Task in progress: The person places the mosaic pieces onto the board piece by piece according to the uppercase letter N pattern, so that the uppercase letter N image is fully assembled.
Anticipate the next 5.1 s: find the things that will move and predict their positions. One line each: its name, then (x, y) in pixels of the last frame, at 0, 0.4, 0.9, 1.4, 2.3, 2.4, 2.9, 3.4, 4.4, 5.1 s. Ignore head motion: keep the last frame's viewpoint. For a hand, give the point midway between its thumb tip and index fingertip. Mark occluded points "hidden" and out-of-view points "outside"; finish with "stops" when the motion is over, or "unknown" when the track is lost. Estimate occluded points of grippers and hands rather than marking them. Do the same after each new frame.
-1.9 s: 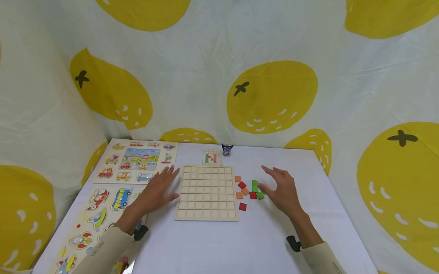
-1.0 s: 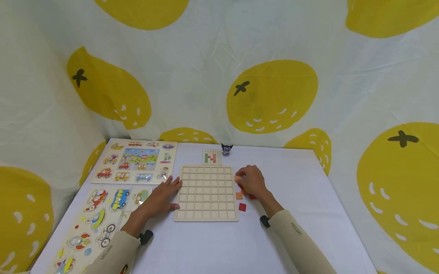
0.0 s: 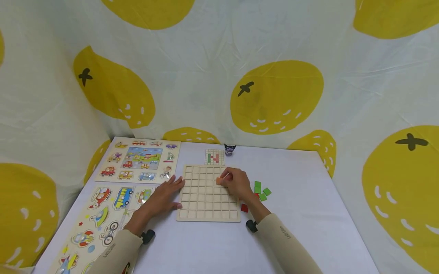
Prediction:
orange square tile: (242, 197) (242, 197) (242, 197) (242, 197) (242, 194) (240, 191) (223, 190) (217, 190) stops
right hand: (225, 180) (222, 182) (229, 182) (244, 189) (245, 193) (243, 191) (228, 189) (223, 189) (244, 192) (250, 194)

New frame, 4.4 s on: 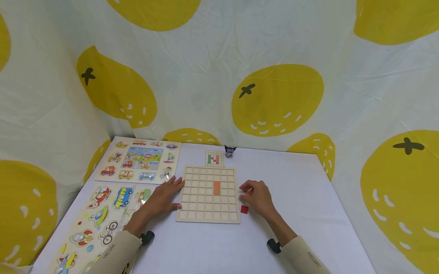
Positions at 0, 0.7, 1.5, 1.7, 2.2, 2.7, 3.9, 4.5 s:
orange square tile: hidden (246, 195) (229, 195) (222, 197) (217, 198) stops
red square tile: (244, 188) (244, 188) (244, 188) (244, 188) (244, 188) hidden (245, 188) (233, 191)
right hand: (244, 194) (250, 195) (234, 195) (228, 197) (222, 198) (227, 195) (247, 190) (238, 192)

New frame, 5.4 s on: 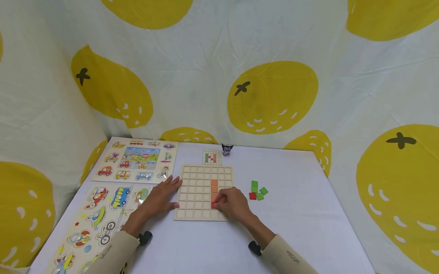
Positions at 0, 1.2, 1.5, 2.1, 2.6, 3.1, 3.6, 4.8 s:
red square tile: hidden (242, 206) (242, 206) (241, 203) (224, 200) (214, 199) (207, 197) (206, 197)
right hand: (220, 205) (244, 207) (244, 208) (246, 204) (231, 201) (219, 198) (213, 196) (256, 198)

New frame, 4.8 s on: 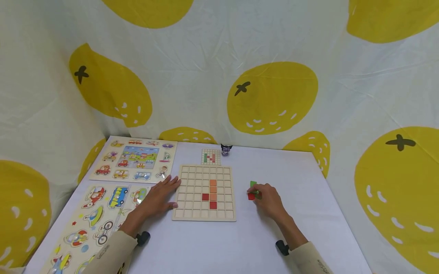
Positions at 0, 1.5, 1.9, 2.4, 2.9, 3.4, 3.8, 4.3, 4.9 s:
red square tile: (251, 196) (248, 200) (237, 196) (217, 195) (211, 196) (204, 195) (200, 190) stops
right hand: (255, 198) (252, 201) (242, 195) (221, 195) (215, 195) (208, 194) (205, 188) stops

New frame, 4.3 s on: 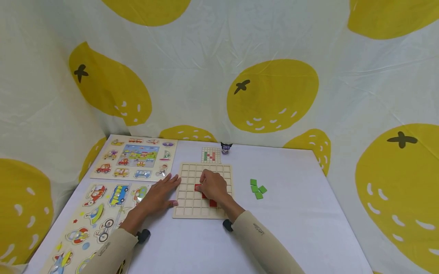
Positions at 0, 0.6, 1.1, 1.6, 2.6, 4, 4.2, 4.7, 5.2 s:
green square tile: (253, 182) (253, 182) (253, 182) (253, 182) (252, 182) (199, 187) (196, 186) (191, 180) (191, 180)
right hand: (202, 186) (202, 187) (223, 179) (246, 178) (255, 183) (205, 187) (202, 186) (198, 180) (198, 180)

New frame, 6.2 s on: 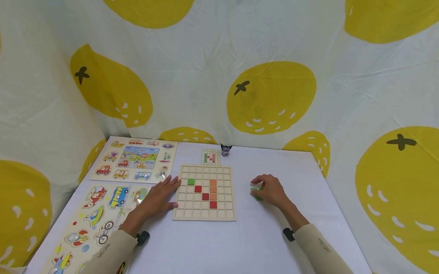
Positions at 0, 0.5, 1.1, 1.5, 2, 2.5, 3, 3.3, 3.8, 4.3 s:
green square tile: (254, 191) (252, 191) (239, 187) (221, 187) (204, 188) (196, 188) (190, 188) stops
right hand: (256, 189) (256, 193) (243, 187) (226, 186) (209, 187) (200, 188) (194, 189) (197, 188) (228, 194) (261, 202)

